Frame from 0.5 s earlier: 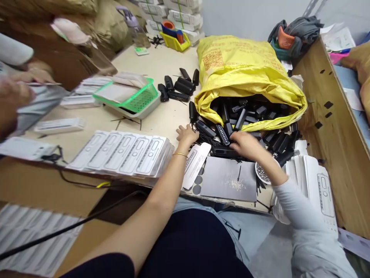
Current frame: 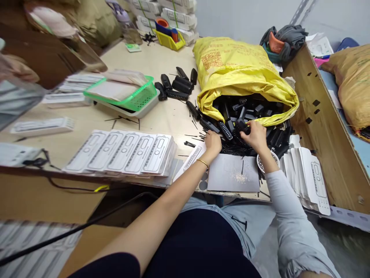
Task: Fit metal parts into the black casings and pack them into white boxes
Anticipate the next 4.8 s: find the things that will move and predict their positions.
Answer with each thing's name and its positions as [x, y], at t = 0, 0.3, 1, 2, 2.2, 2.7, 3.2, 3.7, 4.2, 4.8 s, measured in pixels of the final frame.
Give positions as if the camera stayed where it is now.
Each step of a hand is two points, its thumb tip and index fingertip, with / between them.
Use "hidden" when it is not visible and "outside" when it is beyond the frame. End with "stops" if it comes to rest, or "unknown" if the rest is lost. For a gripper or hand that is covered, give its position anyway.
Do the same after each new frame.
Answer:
bunch of flat white boxes: [190, 162] [190, 162] [193, 143] [167, 153] [175, 159] [182, 166] [196, 159] [208, 163] [195, 163] [195, 156]
left hand: [217, 138]/[215, 134] [220, 142]/[217, 134] [194, 145]/[189, 142] [173, 148]/[161, 141] [182, 155]/[172, 148] [189, 159]/[181, 153] [201, 152]/[196, 146] [206, 159]/[202, 150] [197, 156]/[190, 148] [198, 163]/[189, 145]
right hand: [242, 132]/[247, 125] [240, 129]/[244, 124] [199, 158]/[197, 156] [181, 161]/[182, 160] [207, 142]/[206, 143] [207, 154]/[208, 153] [220, 130]/[217, 131] [218, 134]/[216, 137] [226, 132]/[224, 132] [203, 166]/[204, 166]

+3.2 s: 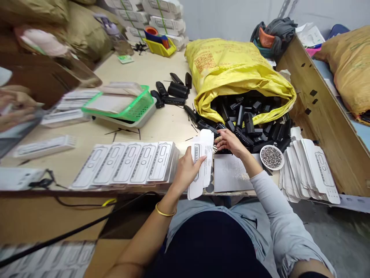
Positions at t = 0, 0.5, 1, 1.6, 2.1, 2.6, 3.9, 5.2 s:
bunch of flat white boxes: [200, 162] [208, 166] [197, 168] [197, 160] [203, 162] stops
black plastic casing: hidden hidden hidden hidden hidden [243, 126] [246, 144] [241, 147]
left hand: [205, 155]/[199, 149] [210, 161]/[205, 153] [200, 159]/[193, 152] [202, 166]/[192, 149] [221, 153]/[223, 139] [237, 132]/[240, 131] [230, 146]/[233, 144] [229, 149]/[231, 148]
right hand: [221, 131]/[218, 132] [219, 135]/[218, 138] [227, 132]/[225, 132] [208, 168]/[209, 169] [271, 159]/[268, 160] [252, 167]/[250, 170] [256, 159]/[256, 158] [246, 159]/[246, 160]

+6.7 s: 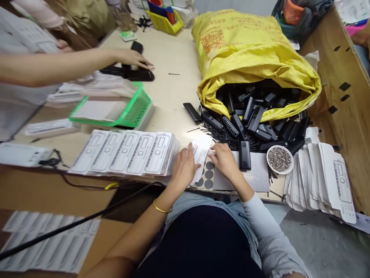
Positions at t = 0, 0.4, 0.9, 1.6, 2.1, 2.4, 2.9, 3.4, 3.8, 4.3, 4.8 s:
bunch of flat white boxes: [198, 155] [194, 159] [218, 164] [223, 166] [222, 171] [221, 172] [217, 162] [218, 178] stops
white printed box: hidden hidden [216, 163] [225, 166] [223, 172] [223, 175] [220, 181] [218, 139] [225, 156] [218, 152] [226, 146]
black plastic casing: [245, 154] [245, 154] [245, 154] [245, 154] [245, 154] [245, 154] [245, 154] [252, 154] [265, 163] [250, 153] [234, 142]
left hand: [203, 164]/[196, 146] [199, 165]/[190, 155] [218, 163]/[214, 154] [231, 161]/[221, 134] [233, 158]/[219, 138] [233, 165]/[220, 139] [226, 159]/[223, 139] [225, 152]/[216, 137] [221, 162]/[227, 146] [217, 161]/[219, 144] [229, 157]/[225, 132]
right hand: [210, 156]/[210, 151] [205, 149]/[206, 147] [224, 144]/[225, 146] [235, 144]/[234, 137] [239, 144]/[240, 144] [232, 144]/[232, 145] [243, 153]/[241, 155] [242, 160]/[251, 152] [266, 162]/[264, 160] [255, 136]/[250, 141] [250, 147]/[247, 149]

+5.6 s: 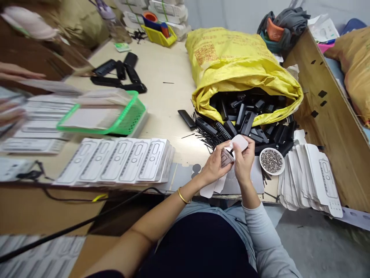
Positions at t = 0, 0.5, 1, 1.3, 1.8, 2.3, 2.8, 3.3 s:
bunch of flat white boxes: [214, 185] [214, 185] [214, 185] [214, 185] [207, 169] [198, 161] stops
white printed box: [230, 154] [221, 154] [127, 150] stops
black plastic casing: hidden hidden hidden hidden [212, 125] [229, 126] [233, 140] [223, 151]
left hand: [231, 164]/[230, 144] [230, 161]/[222, 142] [156, 138]/[137, 118] [218, 129]/[225, 127] [217, 130]/[224, 130] [230, 135]/[225, 125] [238, 152]/[232, 133] [221, 139]/[224, 142]
right hand: [234, 147]/[238, 138] [220, 160]/[219, 150] [266, 157]/[264, 156] [267, 161]/[264, 162] [219, 168]/[216, 169] [246, 154]/[245, 151] [252, 158]/[252, 156] [241, 161]/[239, 158]

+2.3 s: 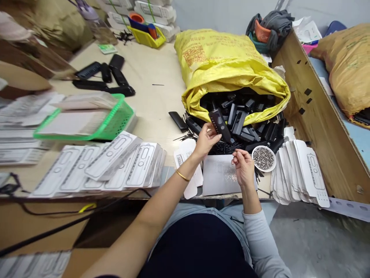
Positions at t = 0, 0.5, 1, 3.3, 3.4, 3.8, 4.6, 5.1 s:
white printed box: hidden hidden hidden [189, 170] [189, 169] [208, 177] [215, 182] [218, 166]
black plastic casing: [220, 126] [224, 140] [215, 151] hidden hidden hidden hidden hidden
left hand: [221, 135]/[216, 125] [229, 151]/[223, 133] [212, 139]/[215, 142] [192, 164]/[181, 148] [195, 163]/[198, 156] [208, 163]/[216, 150] [226, 168]/[208, 144] [221, 175]/[217, 151]
right hand: [238, 153]/[237, 151] [243, 156]/[244, 155] [234, 160]/[232, 157] [198, 147]/[199, 146] [200, 146]/[206, 146] [225, 150]/[227, 149] [227, 150]/[226, 154] [228, 143]/[227, 143]

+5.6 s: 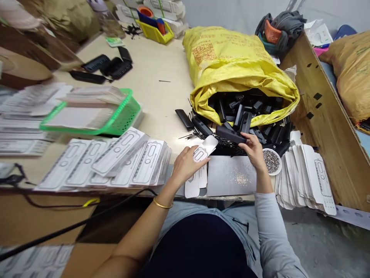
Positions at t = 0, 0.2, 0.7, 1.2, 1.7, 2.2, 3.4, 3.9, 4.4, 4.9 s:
white printed box: [200, 153] [209, 164] [215, 153] [228, 158] [228, 162] [148, 145] hidden hidden hidden hidden
black plastic casing: [230, 136] [223, 158] [214, 154] hidden hidden hidden hidden hidden hidden hidden
black plastic casing: hidden hidden hidden hidden hidden hidden hidden [233, 135] [232, 134] [221, 149]
left hand: [209, 158]/[200, 148] [219, 170]/[217, 156] [220, 161]/[215, 141] [232, 168]/[231, 154] [238, 171]/[226, 146] [166, 143]/[152, 133] [144, 140]/[126, 123] [233, 131]/[238, 132] [225, 131]/[235, 129] [217, 141]/[221, 141]
right hand: [238, 143]/[240, 133] [231, 159]/[225, 150] [241, 145]/[240, 144] [235, 155]/[245, 143] [234, 164]/[229, 160] [238, 162]/[236, 156] [265, 163]/[265, 158] [266, 161]/[265, 160] [260, 161]/[260, 160] [242, 163]/[241, 164]

